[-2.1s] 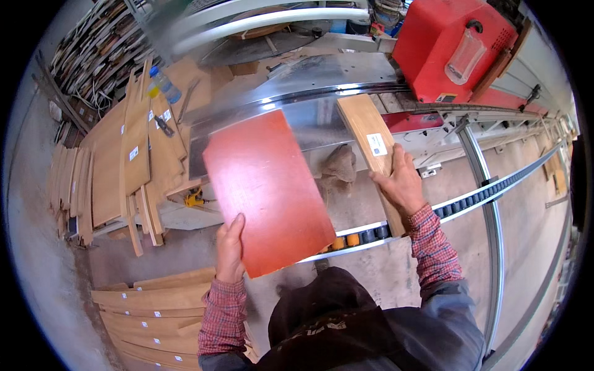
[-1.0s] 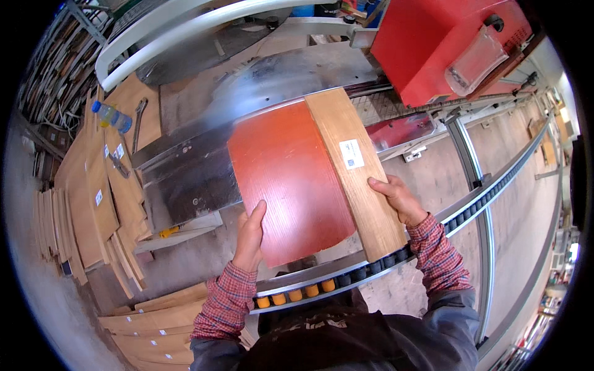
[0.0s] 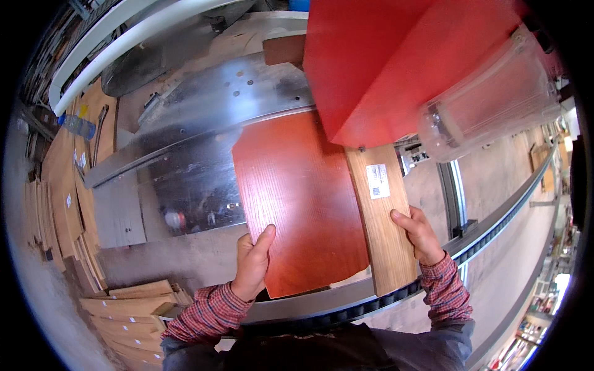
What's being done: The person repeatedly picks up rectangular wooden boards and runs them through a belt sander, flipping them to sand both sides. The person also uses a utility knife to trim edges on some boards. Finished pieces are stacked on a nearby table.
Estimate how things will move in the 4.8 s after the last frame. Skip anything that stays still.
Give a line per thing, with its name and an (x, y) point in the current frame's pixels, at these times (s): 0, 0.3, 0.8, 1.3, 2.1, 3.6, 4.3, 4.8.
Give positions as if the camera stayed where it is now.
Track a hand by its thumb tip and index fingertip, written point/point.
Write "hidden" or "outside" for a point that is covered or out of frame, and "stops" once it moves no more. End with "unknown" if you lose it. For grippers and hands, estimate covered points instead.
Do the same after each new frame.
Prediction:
red-orange panel: (302, 204) (360, 205) (427, 173) (386, 280) outside (154, 304) (191, 238) (197, 213)
narrow wooden board with label: (381, 199) (424, 194) (465, 163) (498, 216) hidden hidden hidden hidden
narrow wooden board with label: hidden hidden hidden (162, 369) (163, 344) (281, 351) (292, 276) (286, 255)
left hand: (270, 228)/(282, 225) (330, 212)/(336, 208) (406, 170)/(407, 172) (364, 284)/(366, 285) outside (143, 332)/(149, 309) (173, 264)/(178, 238) (168, 253)/(171, 227)
right hand: (394, 212)/(384, 208) (432, 194)/(422, 193) (472, 160)/(469, 156) (471, 214)/(466, 195) (188, 331)/(176, 320) (291, 302)/(315, 283) (284, 250)/(286, 237) (281, 230)/(281, 220)

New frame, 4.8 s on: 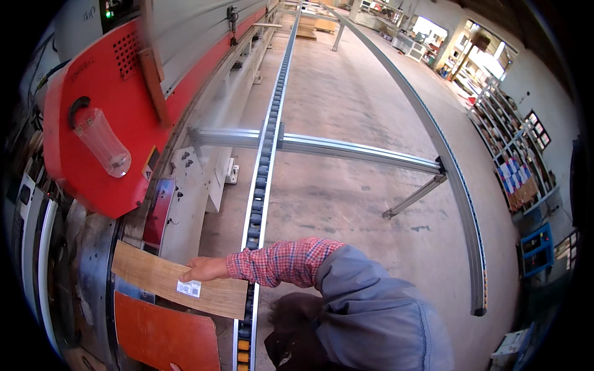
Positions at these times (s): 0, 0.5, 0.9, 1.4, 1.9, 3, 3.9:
red-orange panel: (167, 336) (164, 330) (168, 341) (167, 317) (167, 317) (187, 210) (235, 199)
narrow wooden board with label: (178, 281) (173, 277) (165, 287) (155, 285) (155, 276) (190, 161) (210, 126)
left hand: outside/(175, 362) (166, 357)/(170, 348) (172, 367)/(171, 358) (176, 346)/(180, 338) (175, 345)/(179, 337) (181, 229)/(184, 223) (226, 211)/(238, 213)
right hand: (180, 280)/(183, 279) (179, 275)/(185, 275) (180, 282)/(186, 289) (190, 263)/(197, 267) (189, 262)/(197, 265) (213, 151)/(216, 159) (234, 98)/(224, 99)

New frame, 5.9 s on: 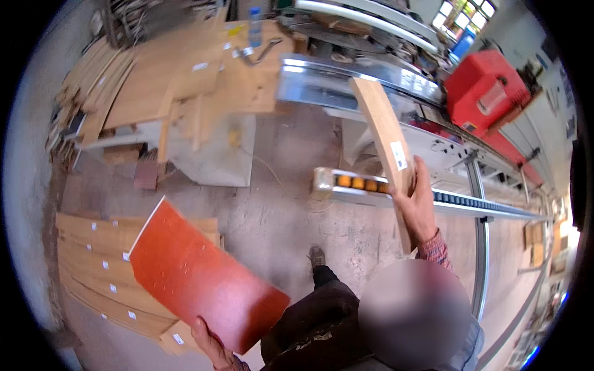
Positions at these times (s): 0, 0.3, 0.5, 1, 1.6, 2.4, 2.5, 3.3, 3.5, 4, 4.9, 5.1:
red-orange panel: (204, 278) (300, 179) (356, 145) (379, 135) (383, 132) (393, 133) (401, 135) (450, 156) (462, 161) (475, 166) (362, 211) (267, 277)
narrow wooden board with label: (392, 148) (426, 151) (426, 155) (428, 146) (427, 139) (433, 141) (438, 144) (472, 166) (481, 172) (499, 164) hidden hidden
left hand: (198, 322)/(196, 304) (275, 216)/(270, 202) (334, 151)/(334, 152) (363, 132)/(363, 138) (368, 131)/(368, 136) (381, 133)/(382, 140) (391, 135)/(392, 142) (441, 151)/(442, 153) (454, 155)/(453, 158) (470, 158)/(467, 163) (359, 252)/(358, 248) (276, 313)/(279, 304)
right hand: (388, 192)/(413, 161) (419, 174)/(438, 157) (426, 171)/(437, 162) (429, 157)/(420, 163) (432, 153)/(422, 161) (440, 159)/(431, 162) (446, 162)/(437, 165) (477, 169)/(469, 173) (483, 171)/(476, 175) (502, 175)/(504, 173) (455, 184)/(448, 178) (344, 222)/(338, 221)

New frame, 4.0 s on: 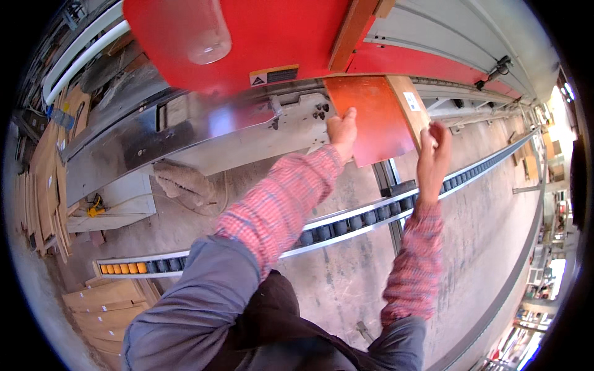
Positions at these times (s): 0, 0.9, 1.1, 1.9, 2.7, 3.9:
red-orange panel: (369, 119) (114, 299) (117, 331) (190, 370) outside (110, 322)
wide wooden board with label: (136, 351) (136, 351) (136, 351) (153, 346) (109, 345) (94, 364)
left hand: (350, 109)/(352, 116) (139, 317)/(147, 310) (142, 344)/(144, 338) outside outside (114, 333)/(116, 321)
right hand: (424, 131)/(432, 122) (172, 262)/(166, 251) (133, 289)/(132, 286) (156, 326)/(155, 319) (112, 324)/(120, 324) (145, 308)/(148, 297)

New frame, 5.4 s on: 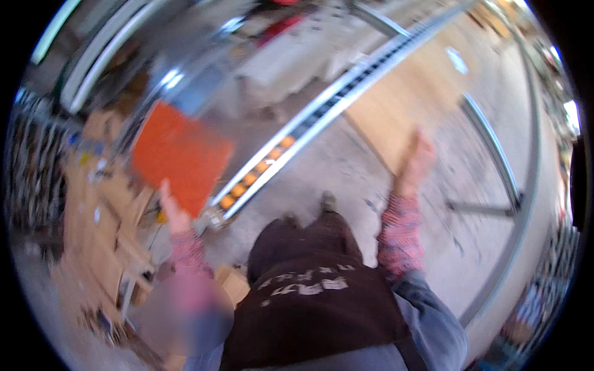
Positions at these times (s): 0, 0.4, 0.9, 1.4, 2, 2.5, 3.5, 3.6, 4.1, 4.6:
red-orange panel: (181, 158) (181, 153) (152, 164) (148, 153) stops
wide wooden board with label: (408, 104) (435, 101) (438, 88) (408, 113) (391, 178) (398, 200) (398, 192) (398, 190) (393, 184) (386, 176)
left hand: (164, 179)/(174, 167) (171, 179)/(179, 166) (163, 174)/(169, 162) (248, 181)/(254, 161) (364, 172)/(367, 169) (395, 218)/(392, 206) (396, 223)/(407, 195) (392, 222)/(404, 194) (385, 219)/(394, 190) (374, 215)/(379, 186)
right hand: (417, 132)/(412, 130) (438, 137)/(429, 132) (443, 130)/(435, 124) (417, 146)/(406, 139) (436, 187)/(432, 188) (414, 169)/(401, 183) (410, 158)/(396, 158) (409, 157)/(397, 157) (406, 151)/(395, 153) (412, 140)/(396, 147)

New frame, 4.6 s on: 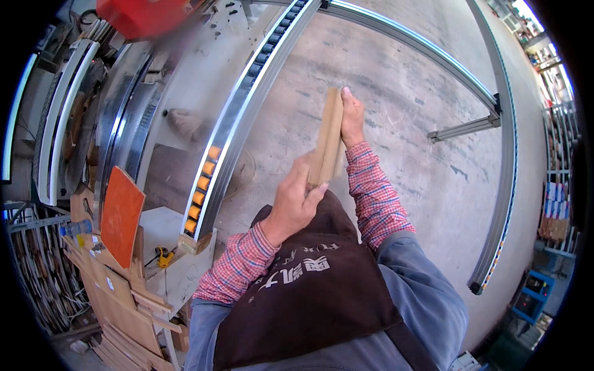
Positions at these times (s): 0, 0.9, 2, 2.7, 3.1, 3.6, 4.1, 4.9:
wide wooden board with label: (328, 139) (358, 153) (361, 157) (375, 168) (370, 148) (254, 124) (185, 280) (216, 366)
left hand: (323, 184)/(317, 154) (377, 193)/(372, 157) (393, 182)/(376, 177) (398, 198)/(392, 185) (394, 189)/(378, 130) (232, 202)/(214, 166) (187, 308)/(178, 299) outside
right hand: (345, 90)/(333, 105) (370, 103)/(350, 111) (364, 109)/(347, 117) (375, 108)/(354, 113) (362, 98)/(349, 100) (289, 88)/(271, 100) (179, 236)/(182, 238) (102, 231)/(96, 223)

